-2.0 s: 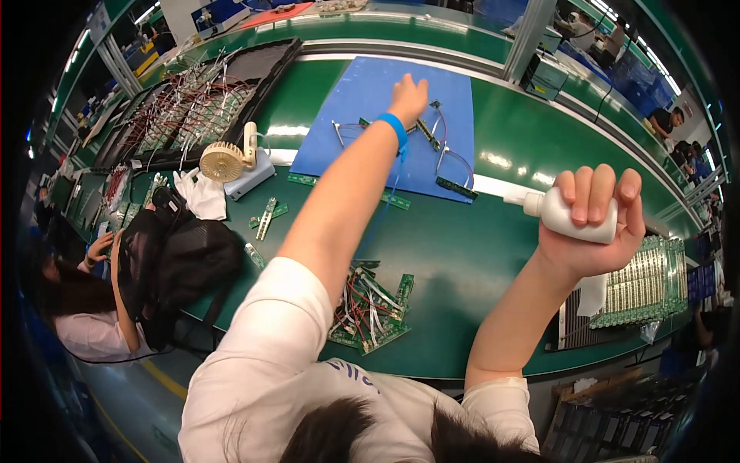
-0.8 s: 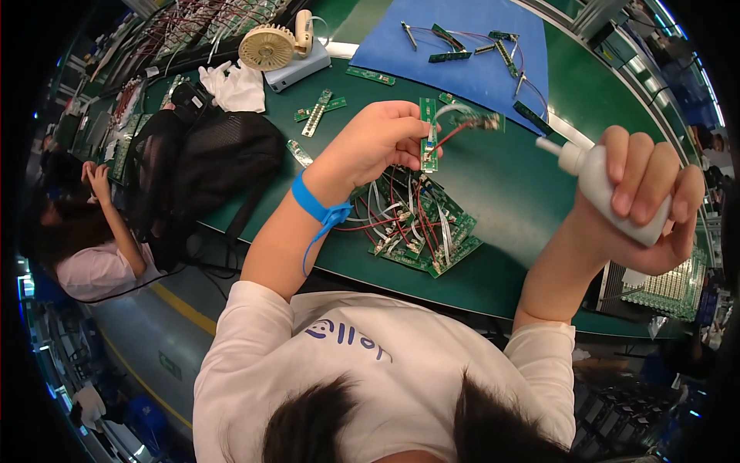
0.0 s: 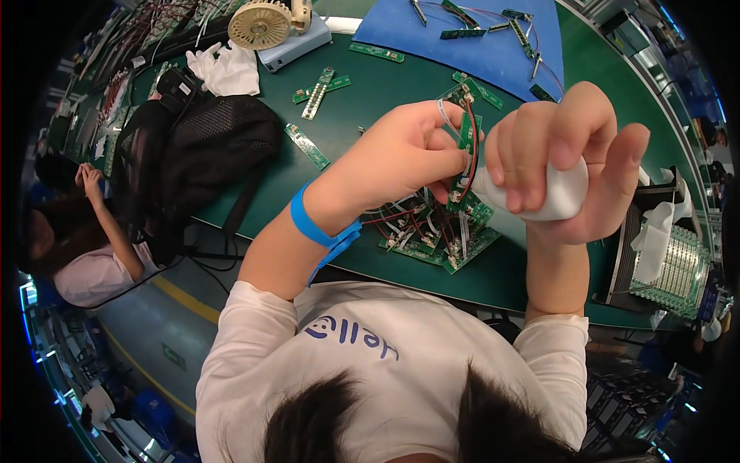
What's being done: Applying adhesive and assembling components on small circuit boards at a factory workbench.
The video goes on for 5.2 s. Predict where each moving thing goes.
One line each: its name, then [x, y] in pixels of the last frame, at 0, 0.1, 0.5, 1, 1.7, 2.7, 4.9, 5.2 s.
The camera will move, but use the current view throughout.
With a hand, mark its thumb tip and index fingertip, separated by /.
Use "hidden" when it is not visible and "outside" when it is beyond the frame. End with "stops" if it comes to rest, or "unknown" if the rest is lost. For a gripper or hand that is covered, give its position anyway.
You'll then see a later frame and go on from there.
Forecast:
white glue bottle: [546, 189] [543, 186] [533, 182] [528, 181] [633, 175] [581, 182] hidden hidden
wired green circuit board pair: [467, 145] [467, 145] [467, 148] [465, 147] [445, 105] [482, 165] hidden hidden
left hand: [471, 161]/[476, 139] [469, 163]/[476, 140] [468, 172]/[475, 147] [465, 171]/[479, 149] [442, 134]/[444, 126] [481, 184]/[479, 182] [424, 89]/[427, 85] [417, 153]/[416, 144]
right hand: [650, 133]/[571, 158] [642, 126]/[564, 156] [613, 101]/[535, 145] [602, 100]/[527, 143] [713, 179]/[698, 162] [682, 207]/[638, 203] unknown

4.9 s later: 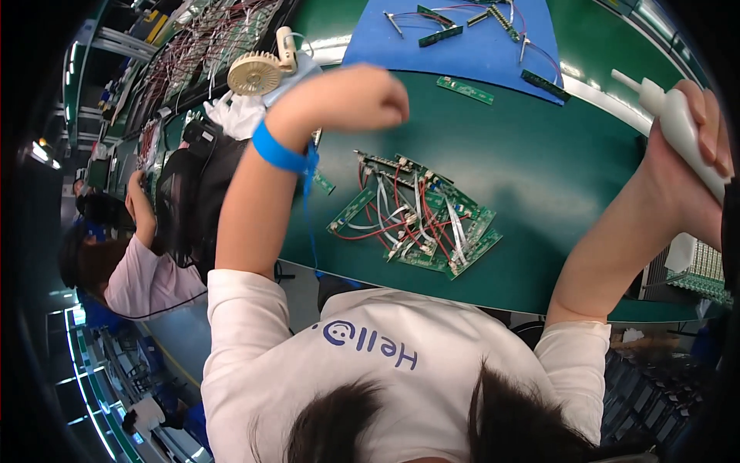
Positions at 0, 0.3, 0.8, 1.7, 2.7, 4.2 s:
white glue bottle: hidden hidden hidden [692, 151] [691, 147] [678, 180]
wired green circuit board pair: hidden [413, 175] [392, 145] [429, 204] [435, 159] [425, 144]
left hand: [397, 105]/[403, 99] [406, 168]/[404, 160] [373, 144]/[380, 126] [396, 206]/[417, 205] [405, 175]/[420, 161] [407, 107]/[436, 92]

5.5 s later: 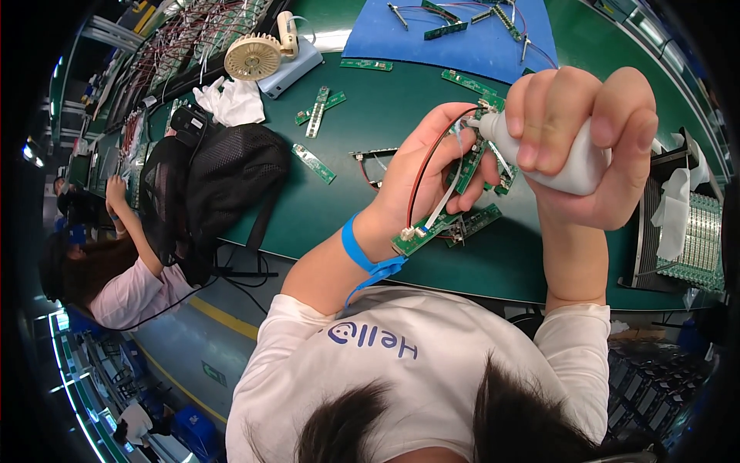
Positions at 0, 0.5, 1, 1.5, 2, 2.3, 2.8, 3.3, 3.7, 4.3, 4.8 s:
white glue bottle: [553, 154] [607, 172] [510, 231] [489, 221] [484, 222] [490, 224] [669, 134] [669, 132] [661, 131] [669, 132] [605, 153]
wired green circuit board pair: [445, 185] [434, 159] [443, 163] [448, 159] [446, 161] [441, 161] [363, 5] outside stops
wired green circuit board pair: hidden hidden hidden hidden hidden hidden [428, 174] [428, 174] [428, 174] [452, 151] [419, 157]
left hand: [467, 129]/[487, 118] [444, 113]/[459, 101] [440, 121]/[455, 93] [459, 126]/[474, 96] [458, 128]/[471, 99] [448, 130]/[470, 102] outside [434, 63]/[441, 63] [424, 118]/[436, 109] [438, 139]/[442, 123] [446, 126]/[462, 127]
right hand: [659, 126]/[607, 140] [708, 204]/[682, 207] [633, 133]/[586, 203] [597, 118]/[554, 190] [592, 119]/[549, 196] [595, 105]/[566, 180] unknown

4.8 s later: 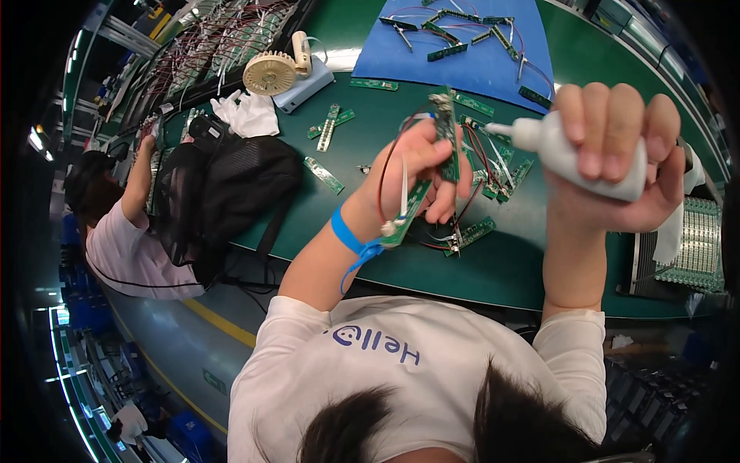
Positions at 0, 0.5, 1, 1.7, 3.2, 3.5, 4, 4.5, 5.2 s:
white glue bottle: [584, 154] [533, 160] [534, 163] [540, 171] [491, 205] [499, 192] [489, 196] [464, 186] [464, 183]
wired green circuit board pair: [422, 168] [432, 199] [431, 200] [433, 200] [448, 173] [453, 163] [432, 122] [415, 118] [416, 120]
left hand: [446, 139]/[460, 141] [468, 167]/[493, 167] [469, 167]/[494, 171] [470, 175]/[496, 162] [467, 154]/[474, 142] [450, 143]/[451, 126] [422, 124]/[413, 103] stops
right hand: [684, 165]/[657, 166] [651, 161]/[605, 161] [649, 143]/[600, 169] [657, 190]/[617, 187] [562, 89]/[531, 158] [592, 88]/[554, 155] [607, 143]/[563, 185] [539, 114]/[498, 158] [527, 106]/[496, 153]

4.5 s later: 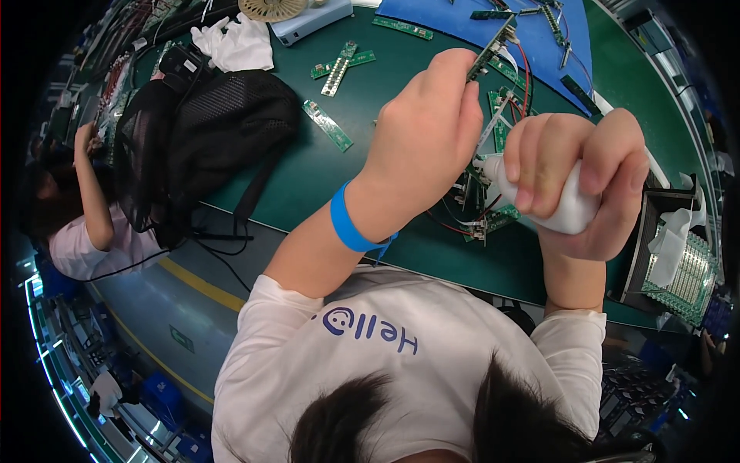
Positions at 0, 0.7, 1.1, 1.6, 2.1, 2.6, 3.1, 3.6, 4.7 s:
white glue bottle: [549, 193] [551, 190] [554, 190] [556, 191] [693, 186] [705, 199] [703, 205] [711, 232] [676, 200]
wired green circuit board pair: [499, 87] [504, 91] [509, 92] [511, 86] [478, 8] outside outside outside hidden
wired green circuit board pair: hidden hidden hidden hidden [527, 130] [527, 130] [526, 134] [595, 95] [478, 74]
left hand: [473, 94]/[471, 64] [478, 95]/[478, 66] [481, 97]/[480, 65] [477, 90]/[476, 62] outside outside [517, 112]/[518, 105] [557, 81]/[550, 73] [468, 72]/[464, 68]
right hand: [655, 155]/[596, 176] [647, 141]/[598, 172] [645, 141]/[598, 172] [650, 153]/[592, 176] unknown

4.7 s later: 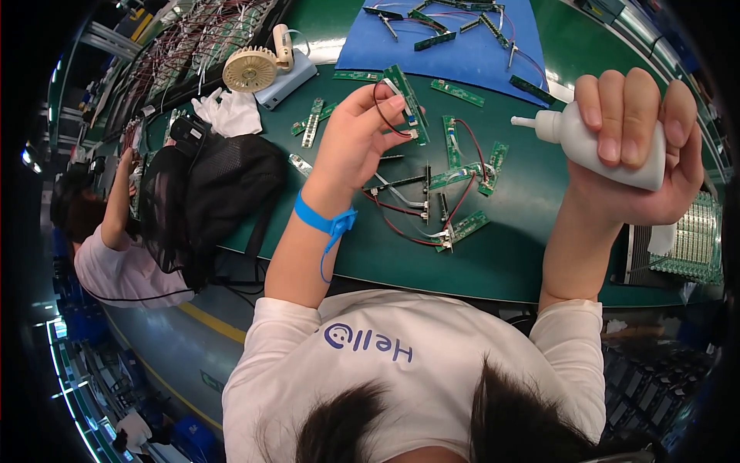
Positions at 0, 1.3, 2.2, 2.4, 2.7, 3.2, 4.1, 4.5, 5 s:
white glue bottle: [604, 146] [554, 153] [551, 160] [558, 159] [549, 159] [550, 164] [519, 177] [491, 185] [484, 185]
wired green circuit board pair: [399, 106] [459, 157] [457, 161] [460, 158] [454, 158] [455, 158] [434, 121] [440, 122] [443, 127]
left hand: [404, 105]/[405, 102] [445, 168]/[439, 158] [446, 173]/[442, 162] [447, 173]/[443, 162] [444, 172]/[441, 164] [445, 174]/[441, 164] [431, 142]/[425, 132] [439, 144]/[433, 136] [446, 151]/[442, 143]
right hand: [692, 140]/[675, 152] [665, 158]/[614, 168] [670, 159]/[620, 176] [680, 149]/[631, 172] [666, 138]/[621, 171] [670, 145]/[623, 173] [632, 120]/[595, 157] [605, 159]/[545, 171] [578, 114]/[527, 152]

